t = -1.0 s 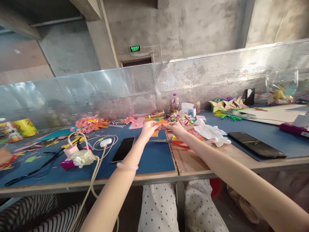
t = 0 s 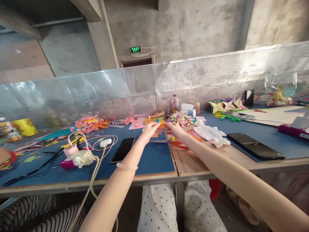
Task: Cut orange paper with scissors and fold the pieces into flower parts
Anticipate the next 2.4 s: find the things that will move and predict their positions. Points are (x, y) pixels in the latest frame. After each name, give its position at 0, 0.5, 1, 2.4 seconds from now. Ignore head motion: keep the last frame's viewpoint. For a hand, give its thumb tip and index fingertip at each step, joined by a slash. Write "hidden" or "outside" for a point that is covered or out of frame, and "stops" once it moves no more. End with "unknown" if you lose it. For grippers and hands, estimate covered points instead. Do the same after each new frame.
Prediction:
right hand: (165, 123)/(164, 125) (165, 124)/(164, 121) (164, 130)/(162, 124) (163, 126)/(162, 126)

